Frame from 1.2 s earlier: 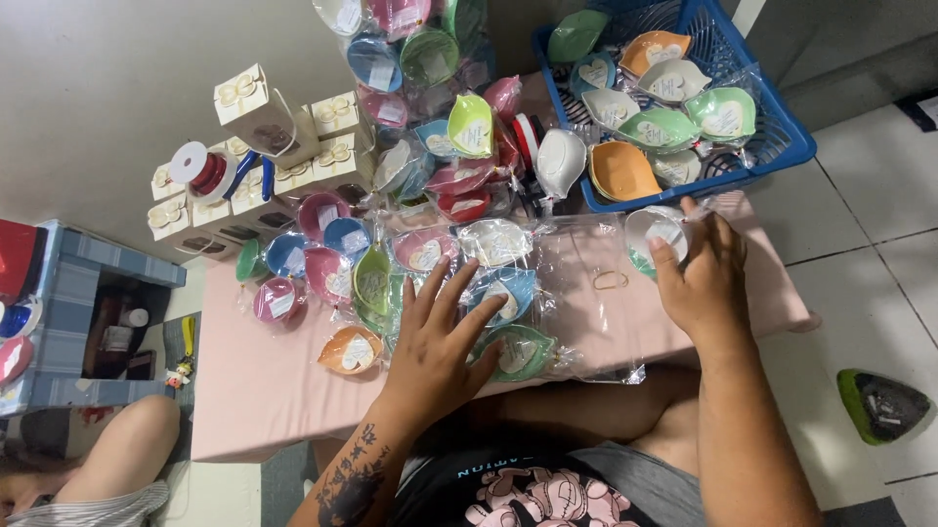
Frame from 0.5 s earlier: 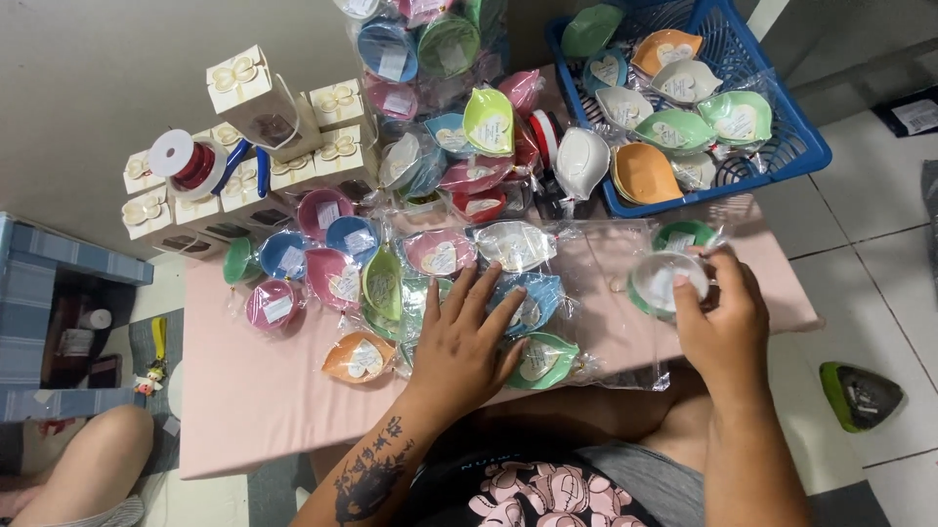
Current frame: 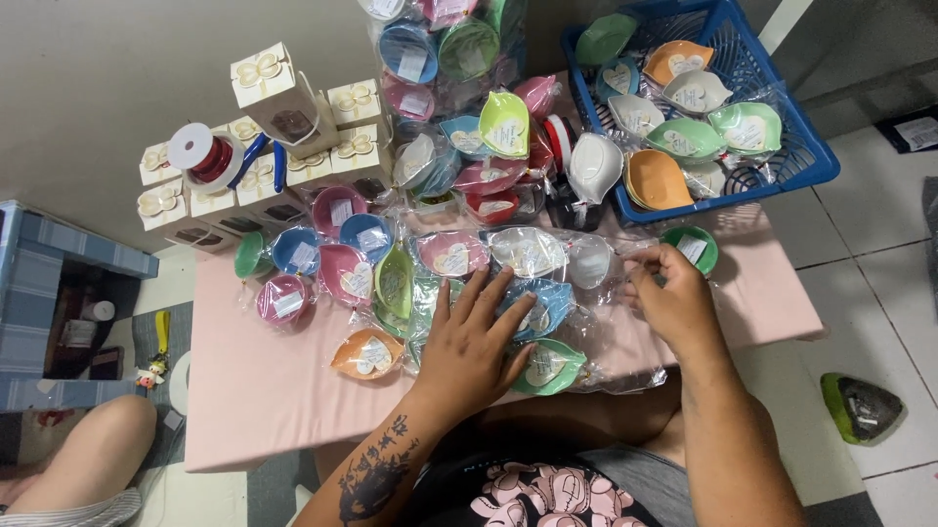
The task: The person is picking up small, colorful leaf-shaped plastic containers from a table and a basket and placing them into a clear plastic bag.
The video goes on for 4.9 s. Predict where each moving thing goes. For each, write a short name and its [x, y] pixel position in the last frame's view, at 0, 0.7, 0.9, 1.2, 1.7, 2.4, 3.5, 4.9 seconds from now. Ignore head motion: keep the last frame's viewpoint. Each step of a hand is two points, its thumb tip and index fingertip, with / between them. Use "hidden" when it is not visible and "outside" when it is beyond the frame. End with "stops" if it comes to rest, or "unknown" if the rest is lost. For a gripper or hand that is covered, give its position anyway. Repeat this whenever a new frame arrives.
green round cup: hidden hidden hidden [663, 258] [663, 286] [700, 280] [610, 268] [608, 264]
right hand: [629, 268]/[631, 259] [637, 279]/[637, 251] [632, 276]/[631, 249] [637, 271]/[637, 277] [680, 297]/[700, 276] [729, 281]/[727, 258] [636, 288]/[624, 268] [629, 305]/[622, 267]

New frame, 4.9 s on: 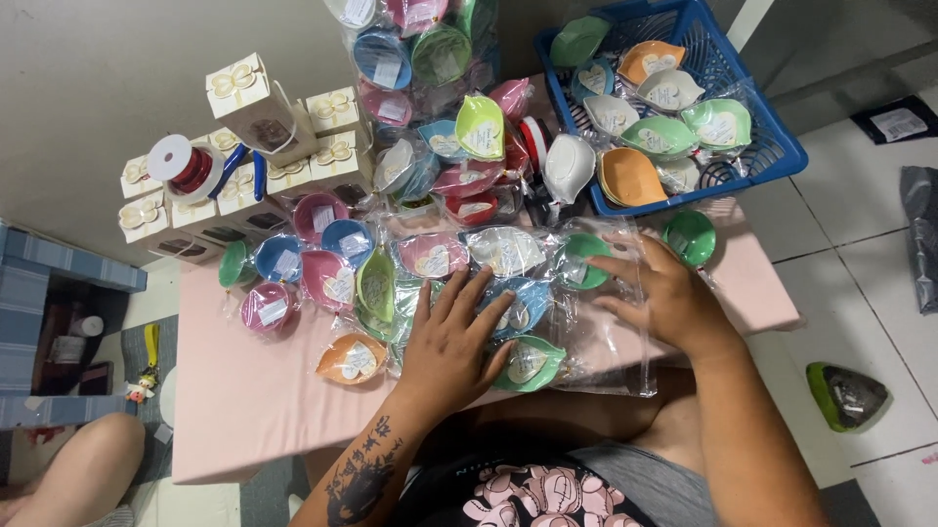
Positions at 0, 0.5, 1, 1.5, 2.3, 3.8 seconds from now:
green round cup: [687, 236] [692, 238] [656, 326] [659, 354] [587, 325] [504, 345]
pink round cup: [268, 309] [268, 309] [268, 309] [268, 309] [268, 309] [327, 342]
left hand: [511, 344]/[512, 296] [516, 344]/[511, 296] [514, 346]/[508, 296] [513, 346]/[507, 296] [509, 343]/[509, 297] [317, 376]/[303, 358]
right hand: [605, 301]/[597, 264] [686, 266]/[694, 240] [689, 333]/[670, 327] [691, 338]/[671, 343] [625, 325]/[609, 320] unknown

